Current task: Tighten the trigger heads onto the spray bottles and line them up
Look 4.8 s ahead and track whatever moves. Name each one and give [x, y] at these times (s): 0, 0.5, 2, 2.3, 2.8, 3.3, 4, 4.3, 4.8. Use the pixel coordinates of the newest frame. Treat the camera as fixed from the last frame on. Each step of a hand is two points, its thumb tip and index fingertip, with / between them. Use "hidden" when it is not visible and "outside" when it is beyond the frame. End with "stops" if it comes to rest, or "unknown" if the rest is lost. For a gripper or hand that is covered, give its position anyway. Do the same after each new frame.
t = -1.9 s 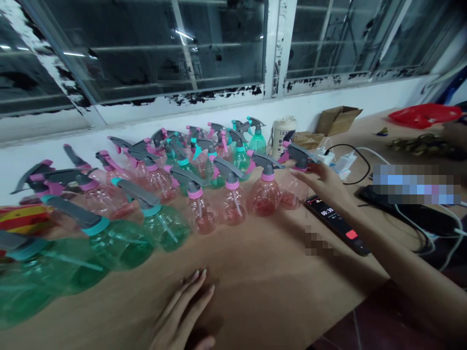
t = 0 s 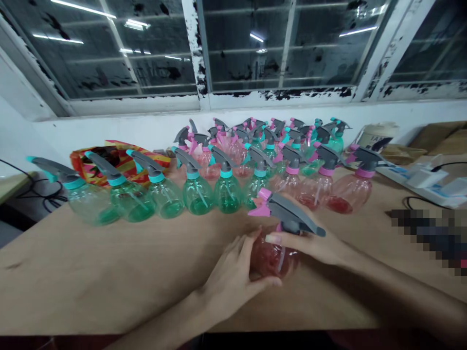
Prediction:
pink spray bottle with grey trigger head: [277, 245] [273, 228] [273, 213] stops
left hand: [280, 283]/[263, 232] [261, 278]/[253, 222] [262, 271]/[252, 230] stops
right hand: [269, 236]/[262, 204] [266, 209]/[253, 200] [258, 202]/[254, 197] [258, 201]/[251, 195] [258, 197]/[263, 206] [259, 203]/[252, 188] [259, 201]/[255, 198] [260, 201]/[261, 205] [260, 203]/[253, 190]

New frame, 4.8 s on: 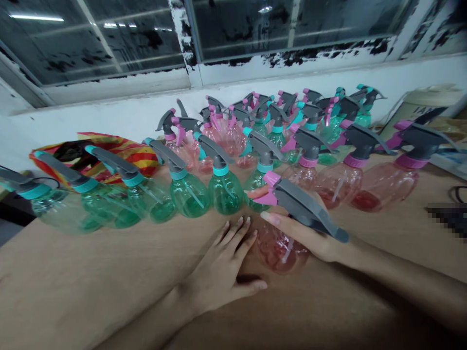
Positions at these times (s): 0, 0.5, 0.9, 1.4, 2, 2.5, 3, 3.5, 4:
pink spray bottle with grey trigger head: [286, 234] [286, 234] [286, 234] [286, 235] [286, 236] [286, 239] [288, 254] [322, 284] outside
left hand: [267, 290]/[256, 235] [268, 290]/[256, 235] [267, 290]/[256, 235] [267, 290]/[258, 235] [268, 289]/[256, 235] [268, 289]/[256, 235] [268, 288]/[257, 233] [267, 283]/[256, 230] [262, 276]/[258, 237]
right hand: [265, 218]/[255, 198] [264, 218]/[256, 202] [264, 212]/[270, 219] [264, 215]/[255, 199] [265, 214]/[257, 204] [262, 221]/[254, 202] [270, 246]/[263, 181] [297, 244]/[296, 213] outside/[463, 218]

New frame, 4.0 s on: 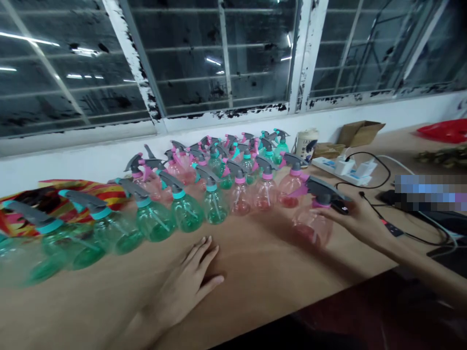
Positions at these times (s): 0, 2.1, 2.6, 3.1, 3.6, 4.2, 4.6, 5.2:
pink spray bottle with grey trigger head: [314, 218] [316, 186] stops
pale green spray bottle with grey trigger head: [18, 261] [18, 261] [18, 261] outside [79, 322] [222, 262] [218, 245] [214, 236]
left hand: [220, 278]/[218, 248] [106, 311]/[113, 278] [14, 292]/outside [13, 302]/outside [108, 338]/[90, 301] [250, 296]/[219, 248] [228, 290]/[217, 242] [223, 279]/[217, 243]

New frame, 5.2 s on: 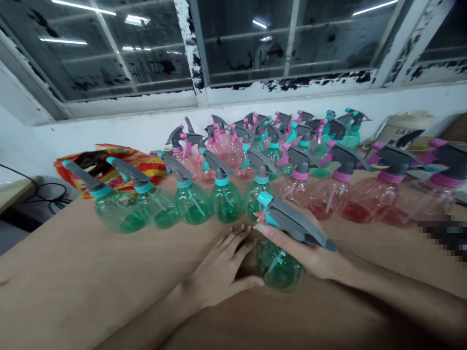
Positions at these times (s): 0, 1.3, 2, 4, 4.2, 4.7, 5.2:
left hand: [264, 287]/[256, 239] [255, 277]/[253, 239] [253, 269]/[252, 237] stops
right hand: [261, 230]/[259, 227] [264, 235]/[247, 218] [262, 233]/[248, 215] [265, 233]/[273, 241] [264, 233]/[255, 225] [262, 234]/[253, 227] [265, 235]/[272, 244]

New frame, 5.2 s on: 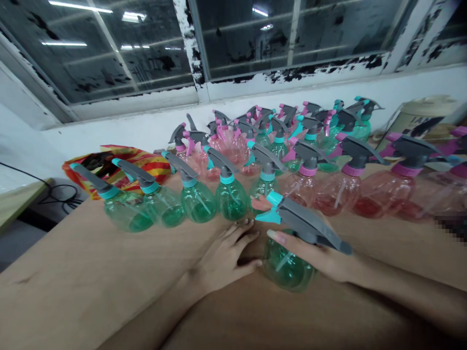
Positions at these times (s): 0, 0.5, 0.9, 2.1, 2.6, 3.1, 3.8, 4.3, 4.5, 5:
pale green spray bottle with grey trigger head: [290, 254] [291, 254] [289, 255] [80, 311] [57, 251] [82, 227] [86, 214] stops
green spray bottle with grey trigger head: [124, 205] [124, 205] [124, 205] [124, 205] [124, 205] [125, 217] [136, 282] [233, 296] [273, 303] [278, 302]
left hand: [261, 265]/[259, 232] [261, 265]/[260, 231] [256, 260]/[261, 239] [114, 315]/[102, 271] [61, 262]/[52, 235] [84, 233]/[86, 215] [112, 328]/[106, 278] [236, 334]/[219, 274] [274, 335]/[255, 270] [260, 316]/[249, 259]
right hand: [273, 232]/[280, 241] [271, 232]/[266, 229] [270, 236]/[253, 216] [49, 314]/[70, 246] [104, 228]/[124, 199] [111, 219]/[131, 196] [126, 296]/[150, 253] [224, 324]/[223, 262] [253, 315]/[237, 249] [252, 269]/[238, 251]

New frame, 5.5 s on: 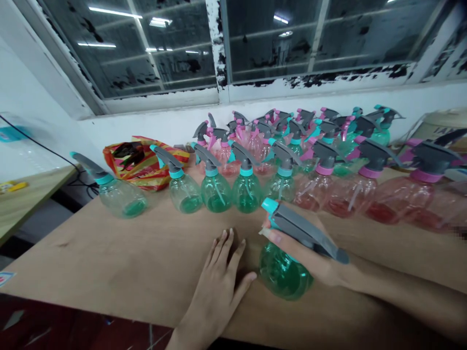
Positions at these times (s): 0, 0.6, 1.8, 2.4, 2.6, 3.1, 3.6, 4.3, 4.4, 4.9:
right hand: [267, 233]/[267, 237] [266, 236]/[252, 217] [268, 240]/[252, 220] [268, 241]/[254, 226] [270, 240]/[265, 238] [268, 242]/[254, 219] [267, 240]/[253, 222] [266, 241]/[262, 236] [266, 244]/[254, 224] [265, 244]/[256, 223]

